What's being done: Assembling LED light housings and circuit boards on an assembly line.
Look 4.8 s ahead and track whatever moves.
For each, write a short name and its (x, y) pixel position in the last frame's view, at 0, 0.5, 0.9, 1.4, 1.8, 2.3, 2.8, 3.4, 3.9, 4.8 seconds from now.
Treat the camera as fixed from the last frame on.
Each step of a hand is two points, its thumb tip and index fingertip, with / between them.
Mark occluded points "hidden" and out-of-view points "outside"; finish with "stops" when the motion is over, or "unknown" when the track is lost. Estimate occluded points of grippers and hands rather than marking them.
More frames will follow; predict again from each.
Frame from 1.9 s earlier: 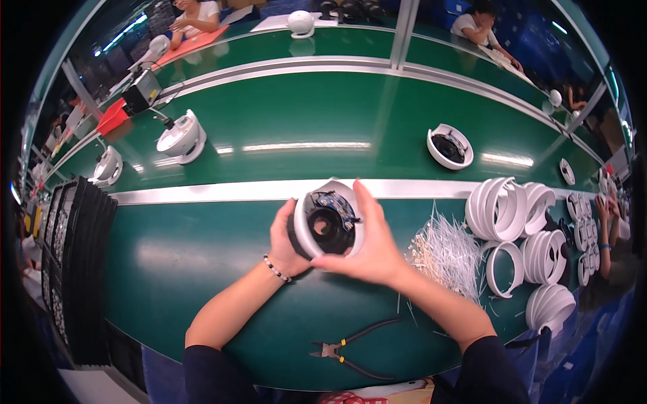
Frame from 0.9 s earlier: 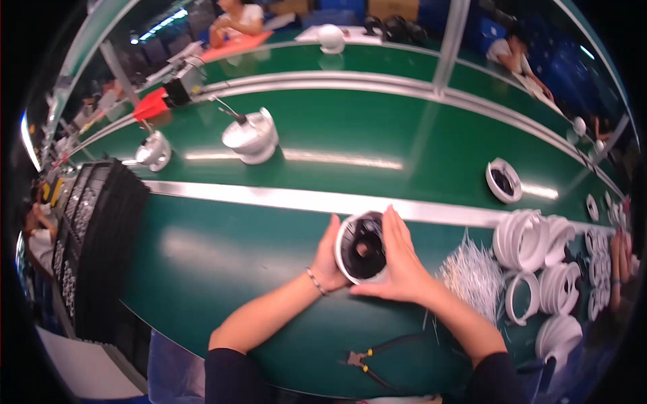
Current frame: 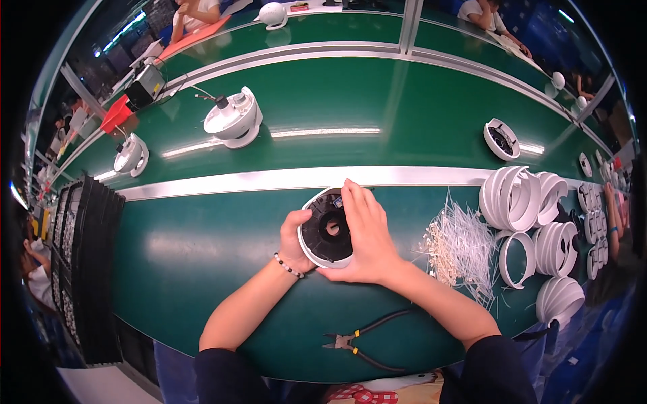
white plastic housing ring: (330, 229) (336, 246) (406, 197) (390, 109) (501, 116) stops
black disc with circuit board: (331, 228) (335, 244) (406, 197) (390, 107) (500, 116) stops
black and yellow cutting pliers: (361, 342) (361, 342) (361, 342) (361, 342) (388, 317) (410, 286) (410, 288) (456, 251) (457, 252) (446, 255)
white dome camera body with wires: (234, 118) (234, 118) (234, 118) (234, 118) (292, 103) (331, 94) (344, 94) (505, 192) (494, 213) (446, 157)
left hand: (306, 207)/(341, 196) (301, 203)/(341, 206) (317, 169)/(342, 165) (340, 100)/(342, 104) (298, 107)/(305, 116) (321, 114)/(312, 116) (334, 115)/(318, 106) (383, 216)/(392, 151) (382, 235)/(416, 178) (378, 201)/(380, 144)
right hand: (327, 266)/(344, 186) (362, 253)/(357, 229) (379, 317)/(377, 262) (396, 363)/(378, 322) (412, 326)/(408, 298) (413, 321)/(394, 293) (416, 321)/(393, 294) (463, 278)/(426, 262) (462, 275)/(436, 270) (457, 276)/(430, 273)

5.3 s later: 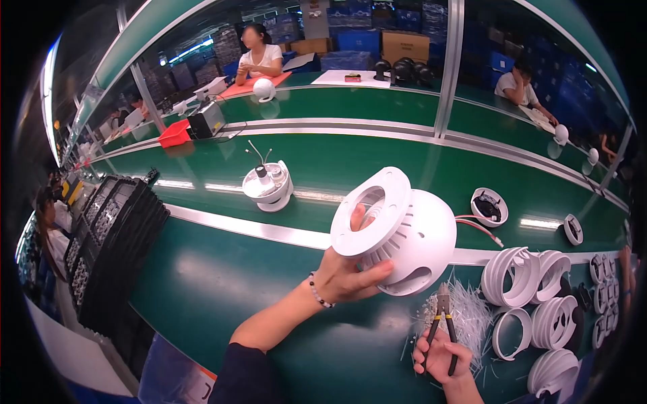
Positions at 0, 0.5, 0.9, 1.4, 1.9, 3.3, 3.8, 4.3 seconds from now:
black and yellow cutting pliers: (443, 320) (445, 317) (438, 321) (438, 323) (451, 322) (448, 325) (438, 334) (439, 326)
white dome camera body with wires: (399, 234) (390, 201) (410, 191) (488, 205) stops
white dome camera body with wires: (268, 186) (268, 186) (268, 186) (268, 186) (329, 187) (428, 265) (385, 191) (467, 207)
left hand: (391, 278)/(397, 268) (374, 236)/(350, 187) (396, 187)/(401, 186) (264, 162)/(267, 158) (324, 203)/(319, 189) (384, 287)/(394, 246) (375, 206)/(385, 200) (354, 249)/(351, 233)
right hand: (449, 344)/(428, 332) (446, 342)/(429, 330) (441, 346)/(422, 332) (439, 348)/(418, 336) (455, 347)/(431, 335) (459, 340)/(430, 340) (452, 354)/(418, 353) (454, 344)/(423, 340)

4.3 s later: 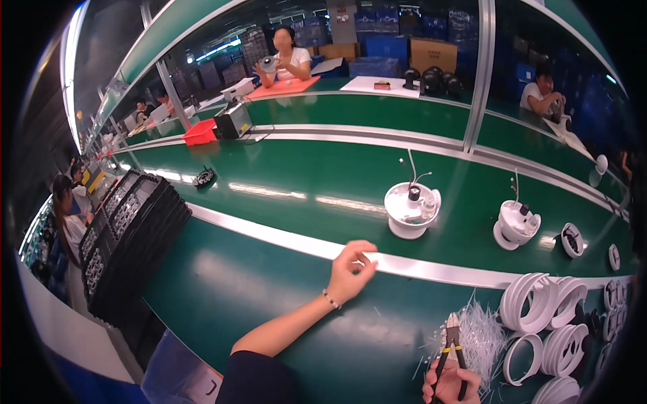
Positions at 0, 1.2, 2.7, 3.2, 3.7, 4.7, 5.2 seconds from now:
black and yellow cutting pliers: (452, 350) hidden hidden outside outside (375, 399) (393, 382)
blue circuit board panel: hidden (129, 209) hidden (190, 287) (273, 309) stops
left hand: (377, 267)/(375, 251) (132, 211)/(132, 209) unknown
right hand: (464, 369)/(435, 363) (318, 397)/(307, 393) (317, 389)/(299, 393) outside outside outside outside/(378, 386)

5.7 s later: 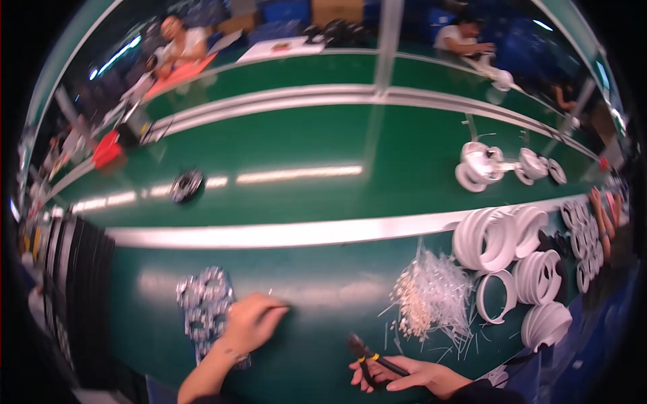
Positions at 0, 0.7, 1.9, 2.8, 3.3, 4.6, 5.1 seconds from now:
black and yellow cutting pliers: (370, 361) (369, 369) (374, 372) (347, 370) stops
black disc with circuit board: (186, 186) (186, 186) (220, 180) (232, 237) (306, 270) (244, 271) (304, 352)
white plastic housing ring: (496, 296) (496, 296) (496, 296) (496, 296) (494, 307) (371, 325) (366, 288)
left hand: (279, 307)/(276, 305) (206, 278)/(203, 275) (212, 185)/(196, 177) (217, 243)/(221, 219) (266, 256)/(284, 240) (277, 270)/(271, 246) (313, 279)/(363, 262)
right hand: (387, 390)/(355, 365) (391, 396)/(355, 375) (391, 401)/(355, 376) (445, 331)/(464, 313) (486, 348)/(493, 342) (369, 366)/(375, 288) (356, 334)/(368, 239)

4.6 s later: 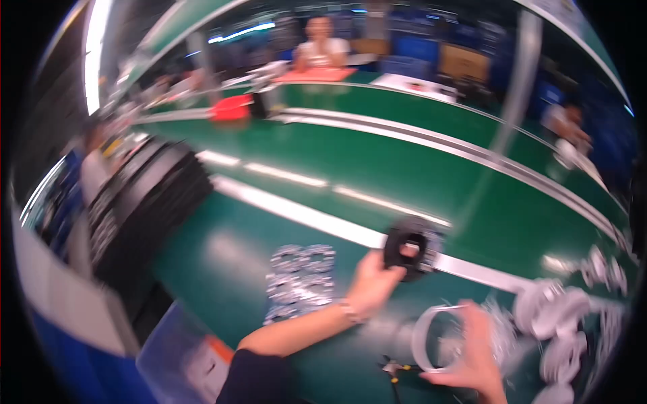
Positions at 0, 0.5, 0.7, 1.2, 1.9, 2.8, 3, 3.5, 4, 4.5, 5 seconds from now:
black disc with circuit board: (412, 248) (440, 313) (432, 313) (427, 316) (445, 311) (426, 316) (426, 319) (435, 307) (433, 315) (425, 309) (441, 315)
white plastic housing ring: (445, 341) (462, 306) (445, 313) (440, 320) (433, 303) (425, 318) (425, 320) (428, 311) (426, 318) (420, 310) (429, 307)
left hand: (402, 268)/(404, 248) (431, 283)/(467, 286) (427, 269)/(458, 288) (413, 285)/(440, 295) (422, 324)/(443, 321) (412, 278)/(442, 293) (412, 279)/(442, 295) (406, 268)/(441, 285) (397, 270)/(433, 292) (405, 282)/(431, 286) (397, 273)/(420, 286)
right hand: (424, 377)/(464, 311) (439, 339)/(483, 266) (426, 350)/(472, 270) (420, 362)/(465, 288) (394, 352)/(437, 294) unknown

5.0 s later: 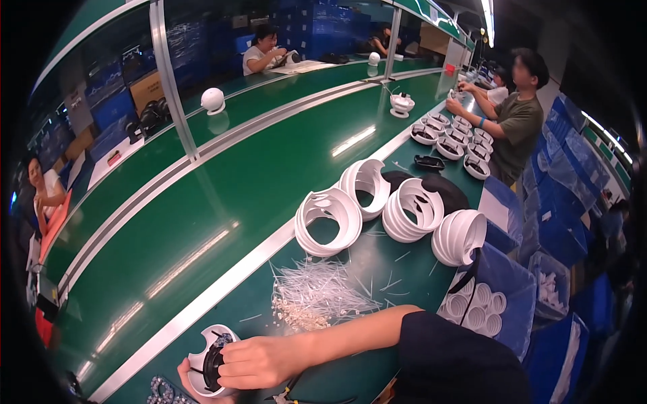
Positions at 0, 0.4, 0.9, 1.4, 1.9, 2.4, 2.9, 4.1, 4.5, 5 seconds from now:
black disc with circuit board: (217, 363) hidden hidden hidden outside (304, 391) (175, 262) (171, 251) stops
white plastic housing ring: (214, 361) (223, 364) (259, 389) (287, 403) outside (303, 389) (174, 263) (170, 250) stops
left hand: (181, 358)/(204, 344) (183, 360)/(200, 364) (266, 330)/(284, 338) (313, 340)/(342, 355) outside/(298, 395) (265, 381)/(283, 369) (166, 262)/(170, 261) outside outside outside
right hand: (244, 383)/(226, 378) (242, 379)/(231, 371) (243, 395)/(226, 393) (288, 397)/(277, 390) (333, 394)/(327, 398) (325, 374)/(314, 376) outside outside outside outside

